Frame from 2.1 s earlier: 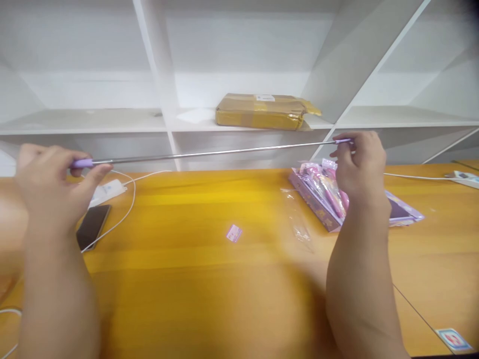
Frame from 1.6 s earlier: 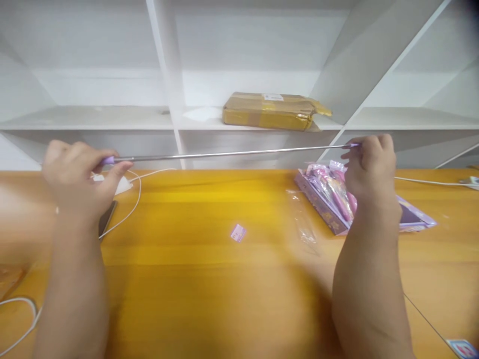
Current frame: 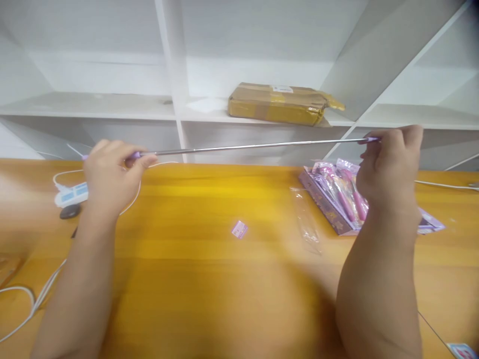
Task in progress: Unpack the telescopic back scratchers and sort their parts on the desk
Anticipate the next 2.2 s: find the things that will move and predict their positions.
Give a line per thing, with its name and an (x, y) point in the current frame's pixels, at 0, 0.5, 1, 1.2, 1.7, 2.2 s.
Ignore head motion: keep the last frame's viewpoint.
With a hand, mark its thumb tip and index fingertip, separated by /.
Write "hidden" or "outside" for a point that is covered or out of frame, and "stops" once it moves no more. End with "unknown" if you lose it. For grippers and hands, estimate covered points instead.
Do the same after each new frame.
purple telescopic back scratcher: (243, 147) (228, 157) (219, 171) (218, 171) (208, 191) (209, 192)
left hand: (156, 153)/(149, 158) (181, 163)/(178, 165) (200, 174)/(198, 176) (197, 174)/(194, 176) (217, 193)/(211, 191) (216, 195)/(209, 193)
right hand: (371, 148)/(359, 140) (315, 157)/(300, 151) (280, 172)/(256, 160) (281, 174)/(255, 164) (245, 202)/(229, 196) (242, 201)/(235, 197)

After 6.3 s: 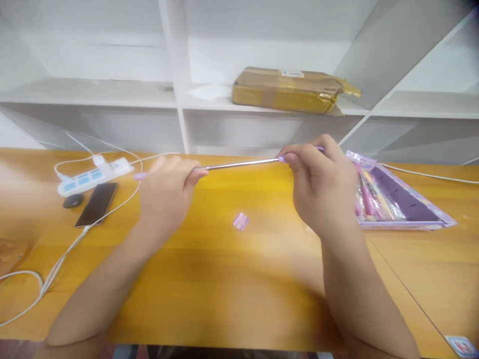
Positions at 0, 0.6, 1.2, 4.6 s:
purple telescopic back scratcher: (228, 166) (219, 186) (210, 184) hidden
left hand: (210, 172)/(202, 176) (232, 191)/(219, 194) (222, 188)/(213, 188) unknown
right hand: (290, 155)/(276, 162) (251, 189)/(239, 189) (244, 190)/(236, 185) unknown

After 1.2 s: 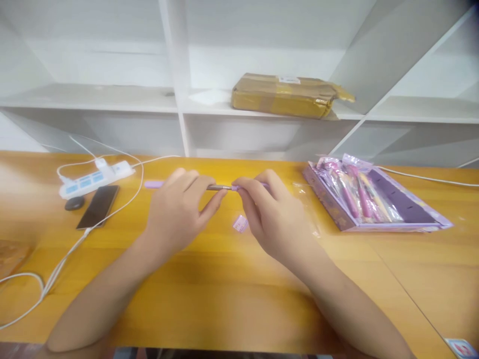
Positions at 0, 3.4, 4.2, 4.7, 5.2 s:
purple telescopic back scratcher: (210, 186) hidden (237, 143) (231, 148) (257, 145)

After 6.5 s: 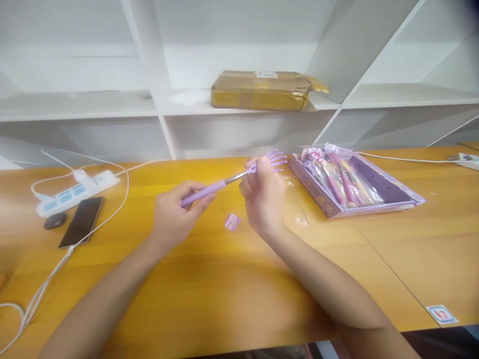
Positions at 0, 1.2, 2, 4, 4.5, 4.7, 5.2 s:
purple telescopic back scratcher: (234, 178) (185, 207) (182, 201) (224, 130) (223, 130) (222, 133) (233, 137)
left hand: (213, 196)/(208, 195) (191, 193)/(176, 223) (181, 187)/(157, 216) unknown
right hand: (263, 155)/(245, 172) (223, 179)/(238, 204) (235, 170)/(251, 202) (418, 113)/(418, 125) (411, 112)/(417, 127) (409, 112)/(418, 128) (405, 122)/(410, 134)

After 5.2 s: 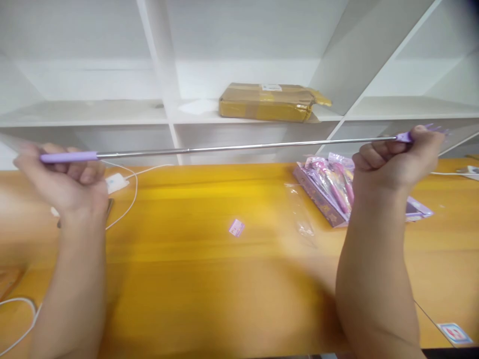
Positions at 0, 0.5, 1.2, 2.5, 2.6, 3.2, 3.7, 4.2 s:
purple telescopic back scratcher: (243, 147) (221, 197) (251, 198) (233, 202) (235, 205) (222, 228) (252, 225) (230, 241)
clear plastic sleeve: (301, 213) (301, 213) hidden (287, 204) (286, 201) (199, 225) (201, 240) (175, 226)
left hand: (28, 146)/(52, 171) (179, 191)/(187, 213) (230, 217)/(232, 234) (234, 220)/(238, 217) (234, 220)/(235, 208) (229, 250)/(233, 243) (229, 251)/(239, 253) (202, 231)/(200, 225)
right hand: (408, 136)/(412, 147) (266, 173)/(255, 200) (270, 154)/(276, 182) (292, 216)/(291, 213) (293, 214)/(291, 212) (232, 249)/(219, 242) (253, 223)/(246, 228) (237, 243)/(234, 255)

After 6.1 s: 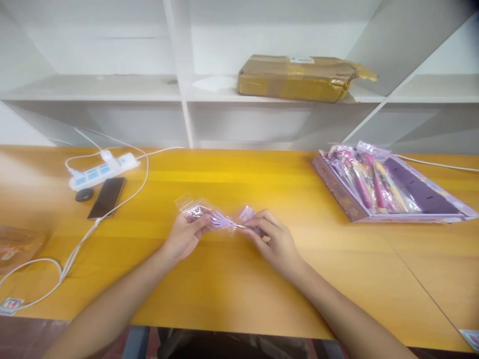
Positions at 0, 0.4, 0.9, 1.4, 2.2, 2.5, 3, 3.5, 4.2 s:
purple telescopic back scratcher: (242, 227) (240, 232) (231, 223) (225, 226) (212, 213) (212, 214) (210, 213) (207, 210) (227, 209)
clear plastic sleeve: (202, 213) (205, 215) (198, 207) (192, 203) (188, 201) (191, 202) (189, 201) (200, 202) (226, 206)
left hand: (210, 214)/(208, 212) (217, 220)/(215, 213) (203, 205)/(202, 205) (218, 221)/(216, 221) (209, 211)/(210, 213) (208, 211)/(209, 212) (203, 206)/(215, 214) (217, 222)/(229, 229) (233, 239)/(233, 252)
right hand: (246, 228)/(244, 229) (239, 234)/(244, 225) (240, 231)/(242, 240) (238, 236)/(235, 235) (250, 237)/(243, 233) (248, 239)/(242, 234) (246, 237)/(243, 234) (237, 242)/(236, 243) (234, 253)/(232, 250)

